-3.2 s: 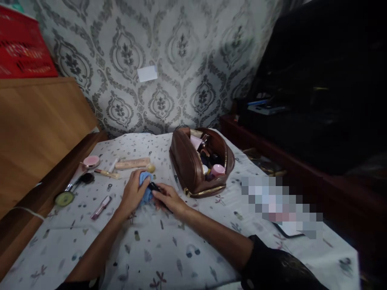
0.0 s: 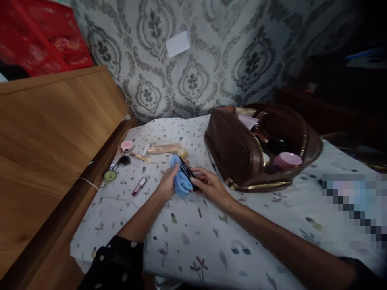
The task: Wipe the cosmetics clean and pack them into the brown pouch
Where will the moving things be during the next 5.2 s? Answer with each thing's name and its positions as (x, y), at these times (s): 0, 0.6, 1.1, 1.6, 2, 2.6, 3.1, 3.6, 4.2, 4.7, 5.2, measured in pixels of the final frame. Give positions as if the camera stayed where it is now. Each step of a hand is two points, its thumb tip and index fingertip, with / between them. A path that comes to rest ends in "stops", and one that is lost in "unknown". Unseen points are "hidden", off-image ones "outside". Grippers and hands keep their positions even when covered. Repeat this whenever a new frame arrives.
blue cleaning cloth: (181, 180) (180, 180) (173, 179) (173, 181) (176, 188) (175, 199) (178, 190) (169, 178) (263, 155) (249, 161) (252, 161)
black cosmetic tube: (187, 172) (184, 171) (178, 172) (181, 173) (183, 194) (192, 182) (192, 193) (186, 169) (386, 71) (271, 118) (244, 133)
left hand: (180, 162)/(187, 163) (186, 171)/(181, 161) (168, 160)/(174, 168) (178, 166)/(180, 166) (188, 175)/(189, 187) (184, 197)/(190, 193) (188, 180)/(191, 178) (169, 157)/(169, 161) (246, 152)/(271, 147) (237, 162)/(263, 150) (240, 162)/(264, 150)
right hand: (189, 179)/(187, 173) (186, 186)/(183, 170) (183, 190)/(180, 177) (187, 180)/(190, 177) (194, 170)/(192, 171) (196, 169)/(191, 164) (193, 173)/(190, 164) (198, 174)/(195, 170) outside (276, 117)/(266, 118) (249, 125)/(240, 124)

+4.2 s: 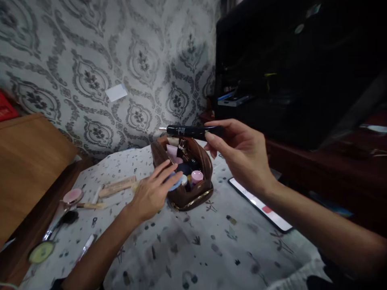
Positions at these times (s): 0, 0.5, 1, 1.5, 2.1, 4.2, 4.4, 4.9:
blue cleaning cloth: (175, 180) (169, 187) (170, 186) (172, 186) (148, 198) (99, 203) (129, 222) (128, 220)
black cosmetic tube: (189, 131) (175, 150) (170, 160) (171, 159) hidden hidden hidden hidden
round pink compact jar: (73, 197) (73, 197) (73, 197) (73, 197) (73, 197) hidden (142, 204) (145, 209)
left hand: (164, 180)/(179, 172) (163, 190)/(175, 175) (164, 189)/(175, 175) (162, 189)/(175, 175) (149, 207)/(157, 193) (104, 198)/(102, 185) (132, 214)/(133, 203) (132, 210)/(133, 199)
right hand: (203, 135)/(203, 128) (177, 149)/(173, 151) (171, 154)/(166, 154) (170, 150)/(169, 150) (150, 202)/(144, 206) (139, 213)/(134, 202) (136, 222)/(133, 195) (135, 227)/(132, 196)

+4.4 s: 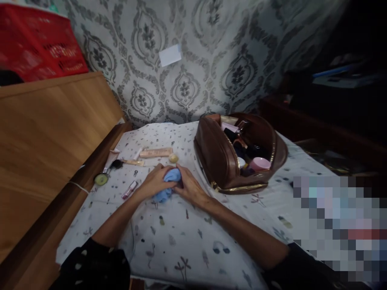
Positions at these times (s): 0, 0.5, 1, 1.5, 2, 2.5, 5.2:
blue cleaning cloth: (167, 184) (166, 183) (169, 186) (169, 177) (171, 185) (171, 186) (198, 142)
round pink compact jar: (174, 175) (175, 180) (177, 175) (176, 177) (175, 172) (186, 172) (242, 134)
left hand: (171, 179)/(172, 171) (171, 176)/(172, 167) (173, 177)/(171, 164) (179, 184)/(174, 164) (180, 183)/(170, 167) (189, 183)/(184, 167) (207, 127)/(203, 127)
right hand: (172, 187)/(173, 164) (170, 190)/(172, 164) (171, 179)/(178, 162) (175, 173)/(172, 173) (179, 170)/(172, 165) (192, 189)/(183, 155) unknown

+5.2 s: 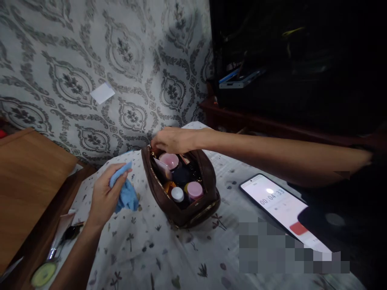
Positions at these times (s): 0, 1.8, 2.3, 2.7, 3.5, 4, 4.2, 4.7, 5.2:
blue cleaning cloth: (125, 190) (121, 257) (95, 257) (89, 249) (101, 258) (125, 241) (132, 239) (121, 259) (136, 264)
white lip balm stick: (92, 210) (92, 210) (92, 210) (92, 210) (119, 224) (132, 246) (137, 245) (123, 250) (128, 232)
left hand: (128, 171)/(131, 168) (117, 244)/(125, 237) (90, 252)/(95, 244) (82, 240)/(89, 233) (102, 233)/(110, 228) (124, 239)/(128, 231) (130, 233)/(133, 230) (104, 233)/(124, 235) (135, 244)/(143, 227)

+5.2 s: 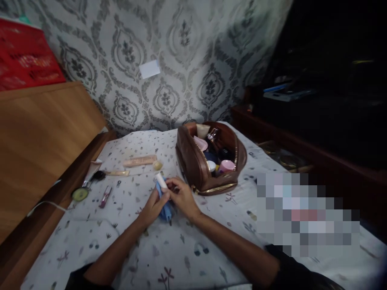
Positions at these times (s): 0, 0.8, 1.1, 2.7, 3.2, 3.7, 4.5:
blue cleaning cloth: (164, 205) (158, 204) (157, 202) (192, 139) stops
white lip balm stick: (162, 183) (164, 178) (168, 179) (221, 131) (195, 133) hidden hidden
left hand: (168, 191)/(169, 185) (160, 185)/(163, 191) (160, 186)/(162, 193) (198, 138)/(198, 141) (199, 137)/(198, 141) (198, 136)/(200, 140) (198, 132)/(199, 131)
right hand: (162, 187)/(164, 187) (160, 186)/(163, 185) (159, 189)/(163, 186) (229, 125)/(230, 127) (202, 127)/(198, 125) (197, 141)/(190, 139) (205, 134)/(197, 137)

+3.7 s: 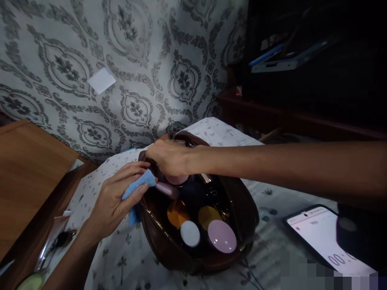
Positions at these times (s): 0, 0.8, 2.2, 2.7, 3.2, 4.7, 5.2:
blue cleaning cloth: (138, 188) (136, 185) (116, 267) (101, 246) (99, 239) (88, 266) outside
lip gloss with silver cap: (55, 288) (55, 288) (55, 288) (55, 288) hidden (117, 281) (116, 260)
left hand: (147, 183)/(158, 182) (142, 176)/(152, 165) (110, 243)/(119, 250) (93, 227)/(100, 223) (91, 229)/(94, 227) (74, 271)/(83, 260) outside
right hand: (164, 173)/(155, 170) (169, 164)/(159, 168) unknown

